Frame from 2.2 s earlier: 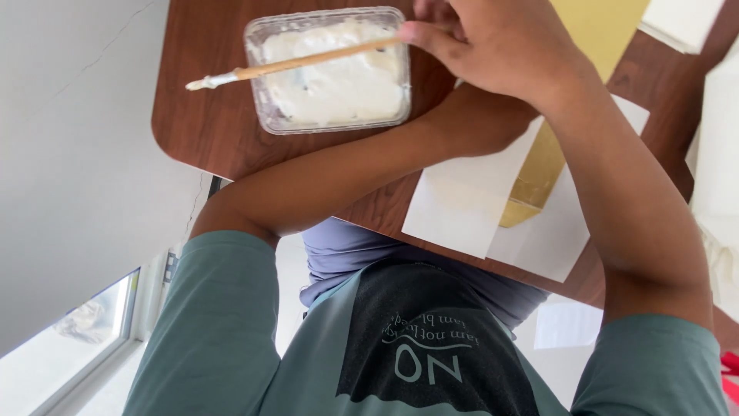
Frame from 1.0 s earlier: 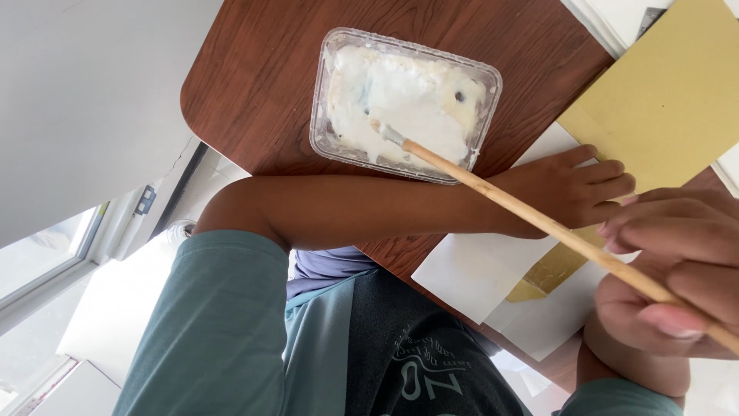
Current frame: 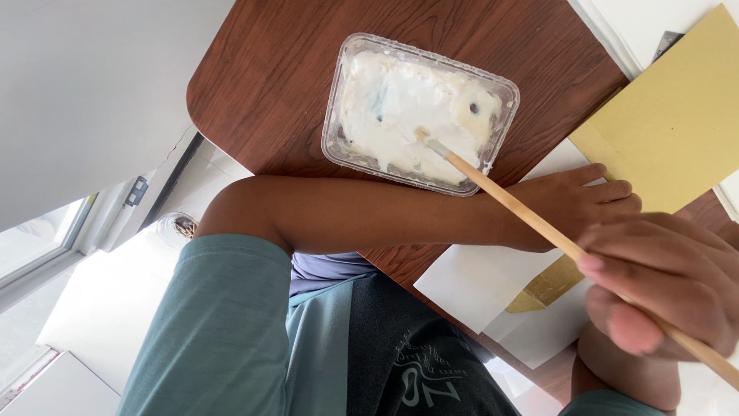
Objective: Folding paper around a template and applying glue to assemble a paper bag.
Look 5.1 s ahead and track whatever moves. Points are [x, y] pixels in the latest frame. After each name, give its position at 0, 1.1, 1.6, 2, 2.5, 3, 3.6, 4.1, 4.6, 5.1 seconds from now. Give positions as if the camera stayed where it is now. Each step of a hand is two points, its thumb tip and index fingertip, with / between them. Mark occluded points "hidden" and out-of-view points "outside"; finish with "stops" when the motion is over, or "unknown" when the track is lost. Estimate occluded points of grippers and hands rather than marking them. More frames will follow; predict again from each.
wooden-handled glue brush: [572, 250] [590, 241] [649, 300] [697, 348] outside [646, 402] outside [652, 379] outside [721, 366]
left hand: [615, 215]/[621, 219] [602, 215]/[600, 224] [574, 221]/[591, 228] [578, 214]/[594, 215] [521, 288]/[628, 212] [538, 298]/[634, 210] [525, 295]/[632, 207] [531, 298]/[637, 204] [530, 298]/[640, 206] [535, 299]/[642, 198]
right hand: [633, 337]/[598, 260] [737, 351]/[646, 271] unknown

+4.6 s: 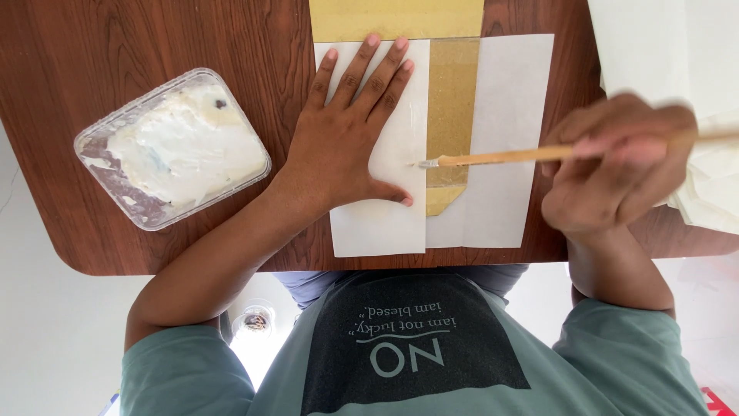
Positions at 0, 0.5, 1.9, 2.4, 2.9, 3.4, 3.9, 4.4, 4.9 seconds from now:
wooden-handled glue brush: [572, 151] [562, 144] [514, 174] [513, 170] [537, 182] [532, 188] [543, 184] [572, 189] [575, 111]
right hand: [650, 150]/[594, 136] [567, 159]/[539, 134] [521, 220]/[513, 181] [526, 209]/[513, 172] [549, 208]/[527, 181] [539, 219]/[522, 184] [551, 211]/[528, 179] [567, 186]/[554, 192] [597, 126]/[569, 101]

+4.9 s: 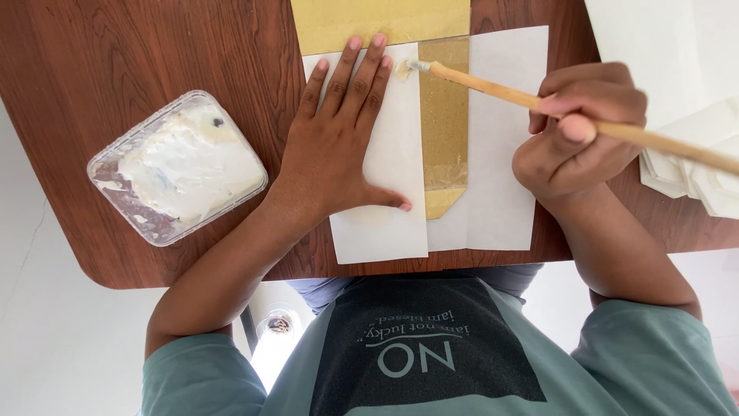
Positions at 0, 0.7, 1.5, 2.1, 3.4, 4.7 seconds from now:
wooden-handled glue brush: [560, 111] [557, 216] [552, 200] [559, 178] [568, 193] [562, 199]
right hand: [581, 126]/[556, 100] [602, 257]/[552, 216] [551, 211]/[516, 191] [544, 173]/[546, 172] [563, 198]/[521, 190] [562, 222]/[533, 195]

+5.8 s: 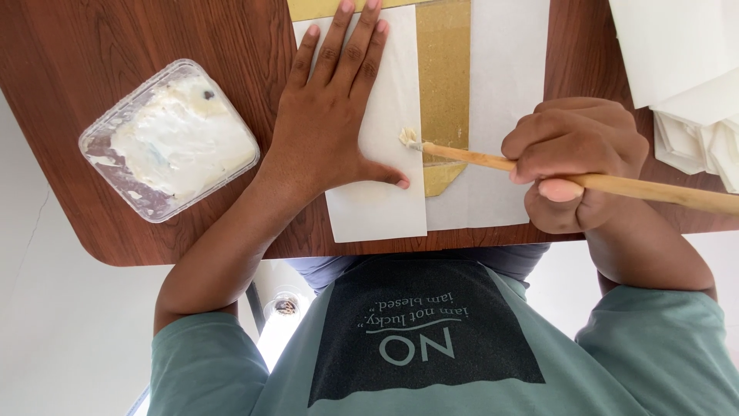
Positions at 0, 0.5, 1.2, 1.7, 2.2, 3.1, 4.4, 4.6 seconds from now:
wooden-handled glue brush: [566, 177] [520, 117] [555, 54] [413, 122] [304, 234] [299, 246] [553, 267] [545, 280]
clear plastic tub of white glue: [170, 140] [170, 140] [170, 140] [209, 137] [229, 144] [219, 149] [197, 150] [197, 150]
left hand: [411, 188]/[383, 22] [410, 189]/[381, 25] [286, 90]/outside [228, 221]/[78, 184] [262, 230]/[148, 203] [264, 236]/[152, 203] [388, 187]/[384, 139] [389, 185]/[384, 137]
right hand: [561, 185]/[523, 166] [457, 142]/[451, 145] [578, 29]/[575, 38] [407, 133]/[427, 103] [273, 221]/[271, 208] [273, 236]/[286, 221] [498, 245]/[488, 221] [478, 249]/[476, 223]

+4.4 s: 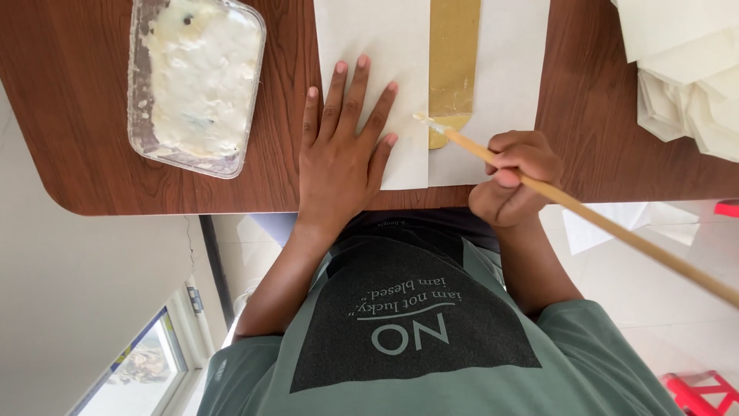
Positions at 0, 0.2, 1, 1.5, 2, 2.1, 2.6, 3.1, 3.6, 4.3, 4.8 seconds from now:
wooden-handled glue brush: [560, 198] [552, 211] [551, 171] [559, 154] [557, 141] [552, 118] [548, 183] [557, 160] [552, 202] [539, 224] [549, 207]
right hand: [510, 175]/[495, 163] [489, 181]/[483, 164] [480, 144]/[471, 136] [494, 151]/[482, 156] [497, 129]/[486, 116] [497, 127]/[484, 125] [493, 148]/[484, 136] [493, 150]/[484, 157] [497, 195]/[481, 182] [479, 196]/[469, 183] [470, 193]/[460, 181]

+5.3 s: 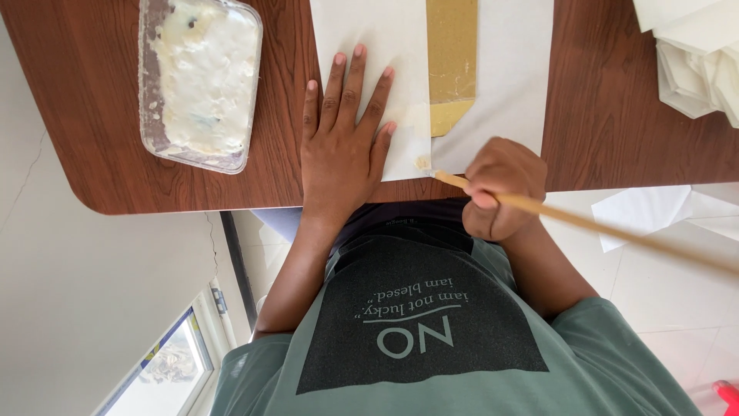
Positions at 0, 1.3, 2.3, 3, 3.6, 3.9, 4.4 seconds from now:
wooden-handled glue brush: [554, 213] [551, 174] [577, 217] [531, 154] [427, 158] [286, 162] [185, 115]
left hand: [392, 120]/[389, 69] [391, 121]/[390, 70] [390, 120]/[390, 68] [391, 120]/[389, 69] [357, 189]/[347, 175] [228, 204]/[244, 200] [141, 149]/[151, 149]
right hand: [487, 192]/[478, 200] [474, 180]/[456, 180] [510, 189]/[487, 177] [456, 179]/[443, 182] [382, 167]/[393, 150] [314, 149]/[303, 149] [275, 29]/[282, 5]

